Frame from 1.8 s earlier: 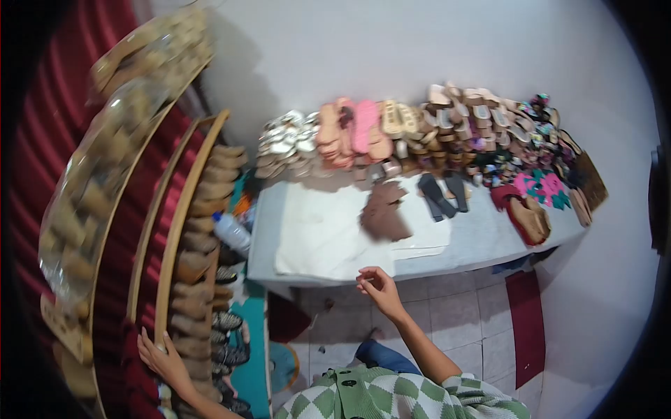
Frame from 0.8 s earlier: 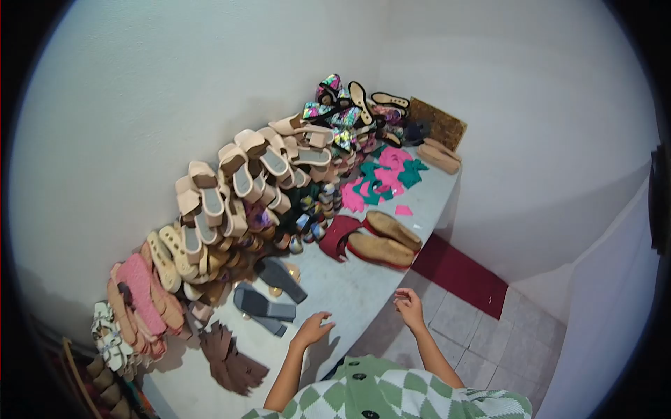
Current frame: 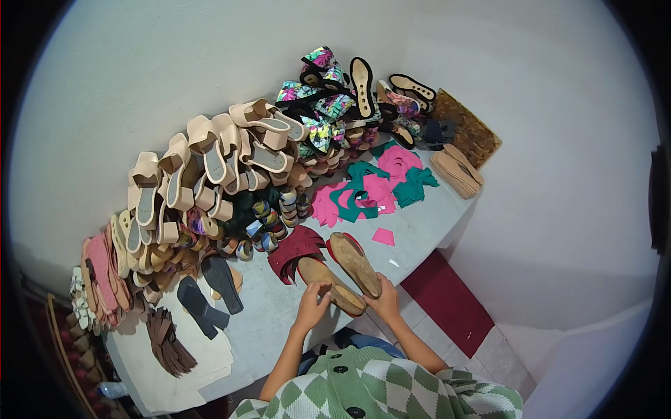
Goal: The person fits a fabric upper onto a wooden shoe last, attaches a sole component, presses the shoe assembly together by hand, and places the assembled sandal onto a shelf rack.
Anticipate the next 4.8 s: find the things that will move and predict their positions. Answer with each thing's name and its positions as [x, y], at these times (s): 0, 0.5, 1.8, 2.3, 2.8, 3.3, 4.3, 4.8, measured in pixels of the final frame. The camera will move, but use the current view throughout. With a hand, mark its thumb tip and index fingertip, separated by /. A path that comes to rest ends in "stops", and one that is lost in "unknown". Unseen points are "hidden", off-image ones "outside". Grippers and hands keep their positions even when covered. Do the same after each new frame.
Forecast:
wooden shoe last: [354, 263] [362, 260] [381, 254] [381, 253] [373, 252] [388, 252] [381, 255] [283, 323]
red insole: hidden [360, 261] [360, 261] [367, 263] [360, 266] [365, 268] [388, 286] [264, 373]
left hand: [329, 295]/[328, 285] [331, 287]/[332, 278] [362, 295]/[375, 279] [363, 296]/[375, 279] [369, 293]/[376, 278] [369, 297]/[375, 282] [350, 249]/[351, 245] [262, 314]/[259, 303]
right hand: [366, 295]/[377, 273] [372, 291]/[382, 267] [380, 289]/[387, 267] [381, 284]/[390, 264] [384, 282]/[386, 252] [410, 277]/[408, 258] [406, 280]/[406, 263] [310, 352]/[306, 332]

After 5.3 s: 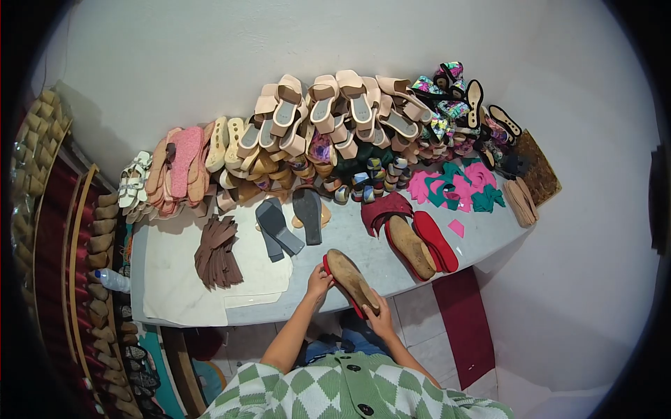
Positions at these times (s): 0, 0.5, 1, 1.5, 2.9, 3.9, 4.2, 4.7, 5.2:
wooden shoe last: [350, 280] [359, 256] [358, 257] [356, 259] [356, 261] [359, 267] stops
red insole: [345, 285] [353, 259] [351, 259] [354, 260] [352, 262] stops
maroon fabric upper: [385, 208] [385, 208] [385, 208] [385, 208] [385, 208] [383, 209] [379, 213] [377, 216] [347, 242]
left hand: [332, 276]/[327, 263] [335, 254]/[332, 236] [342, 257]/[334, 233] [338, 258]/[335, 233] [341, 262]/[336, 236] [355, 233]/[351, 223] [369, 218]/[358, 218] [372, 220]/[360, 216] [332, 232]/[332, 235]
right hand: [364, 306]/[371, 289] [368, 283]/[377, 265] [368, 283]/[376, 267] [368, 285]/[375, 269] [368, 289]/[375, 269] [400, 210]/[403, 203] [396, 206]/[403, 198] [397, 209]/[401, 200] [369, 226]/[369, 226]

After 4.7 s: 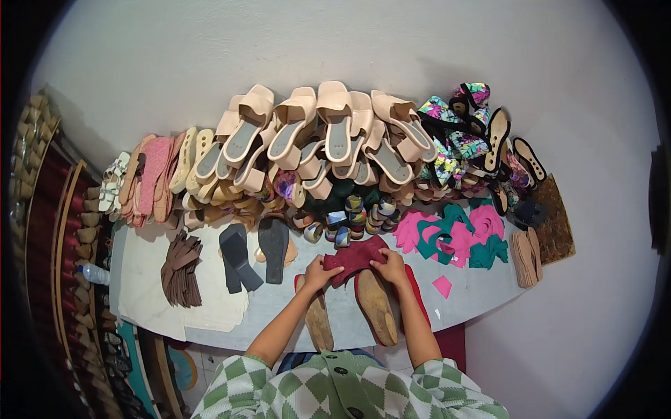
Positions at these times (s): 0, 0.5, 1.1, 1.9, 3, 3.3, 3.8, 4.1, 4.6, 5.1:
maroon fabric upper: [354, 257] [311, 284] [312, 294] stops
left hand: [340, 269]/[329, 261] [287, 282]/[290, 281] [291, 300]/[288, 298] [291, 299]/[285, 296] [294, 297]/[287, 297] [295, 295]/[287, 295] [293, 300]/[290, 284] stops
right hand: [370, 263]/[379, 251] [332, 280]/[335, 277] [330, 289]/[339, 289] [329, 293]/[336, 286] [327, 296]/[329, 292] [328, 295]/[330, 292] [328, 299]/[328, 291] [329, 312]/[324, 291] [332, 306]/[325, 288] [331, 303]/[327, 288]

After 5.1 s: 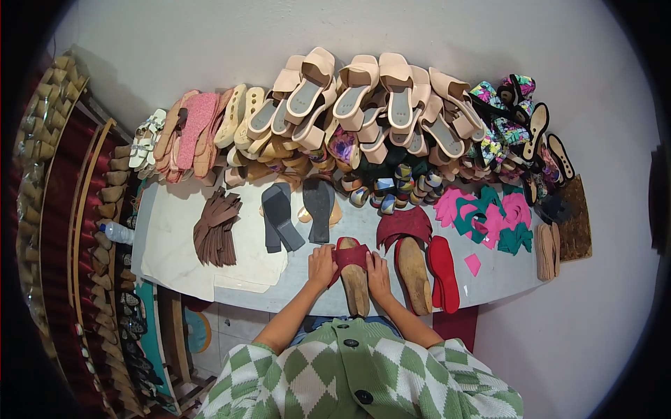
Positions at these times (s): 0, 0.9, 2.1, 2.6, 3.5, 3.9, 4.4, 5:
left hand: [334, 265]/[334, 247] [335, 262]/[343, 236] [335, 261]/[358, 240] [339, 261]/[358, 241] [341, 258]/[352, 241] [339, 259]/[353, 241] [338, 259]/[356, 240] [337, 260]/[336, 234]
right hand: [371, 268]/[370, 252] [372, 270]/[371, 254] [355, 263]/[357, 262] [357, 264]/[357, 259] [351, 265]/[353, 248] [354, 260]/[351, 254] [356, 259]/[354, 248] [365, 258]/[364, 245]

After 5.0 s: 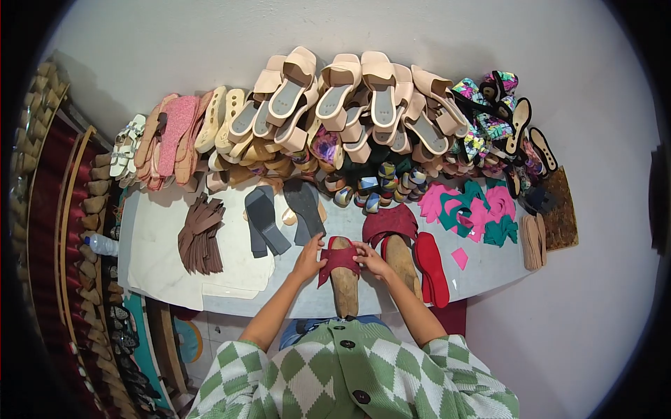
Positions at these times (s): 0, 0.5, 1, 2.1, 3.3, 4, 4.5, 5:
wooden shoe last: [343, 279] [350, 280] [347, 281] [350, 281] [347, 281] [343, 276] [342, 267] [341, 262]
red insole: [341, 279] [348, 280] [345, 281] [347, 281] [344, 281] [341, 276] [340, 267] [339, 262]
maroon fabric upper: [340, 260] [349, 261] [345, 262] [346, 260] [343, 260] [340, 257] [341, 244] [340, 240]
left hand: [325, 261]/[322, 236] [333, 260]/[329, 249] [329, 256]/[333, 253] [340, 256]/[337, 252] [346, 268]/[334, 252] [342, 271]/[335, 261] [345, 258]/[337, 250] [343, 263]/[336, 251]
right hand: [353, 258]/[351, 245] [364, 261]/[361, 246] [359, 261]/[356, 246] [357, 253]/[355, 247] [348, 263]/[348, 265] [349, 268]/[347, 266] [349, 256]/[353, 246] [348, 261]/[353, 253]

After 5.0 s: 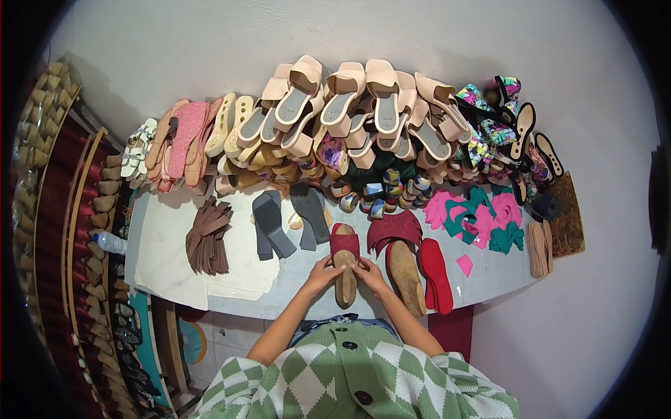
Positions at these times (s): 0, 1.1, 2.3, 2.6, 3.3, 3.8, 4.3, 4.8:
wooden shoe last: [345, 266] [345, 266] [310, 281] [322, 277] [325, 281] stops
red insole: [343, 266] [344, 266] [322, 268] [324, 272] [326, 278] stops
maroon fabric upper: [344, 244] [345, 244] [315, 244] [321, 253] [331, 253] [340, 253] stops
left hand: [346, 267]/[340, 256] [349, 284]/[335, 255] [324, 257]/[311, 240] [322, 266]/[322, 250] [323, 270]/[303, 251] [317, 265]/[311, 247] [313, 256]/[321, 247] [316, 255]/[321, 248]
right hand: [351, 265]/[357, 258] [352, 272]/[358, 257] [333, 279]/[333, 266] [342, 262]/[333, 259] [335, 261]/[336, 249] [343, 262]/[344, 249] [344, 263]/[345, 251] [338, 264]/[344, 252]

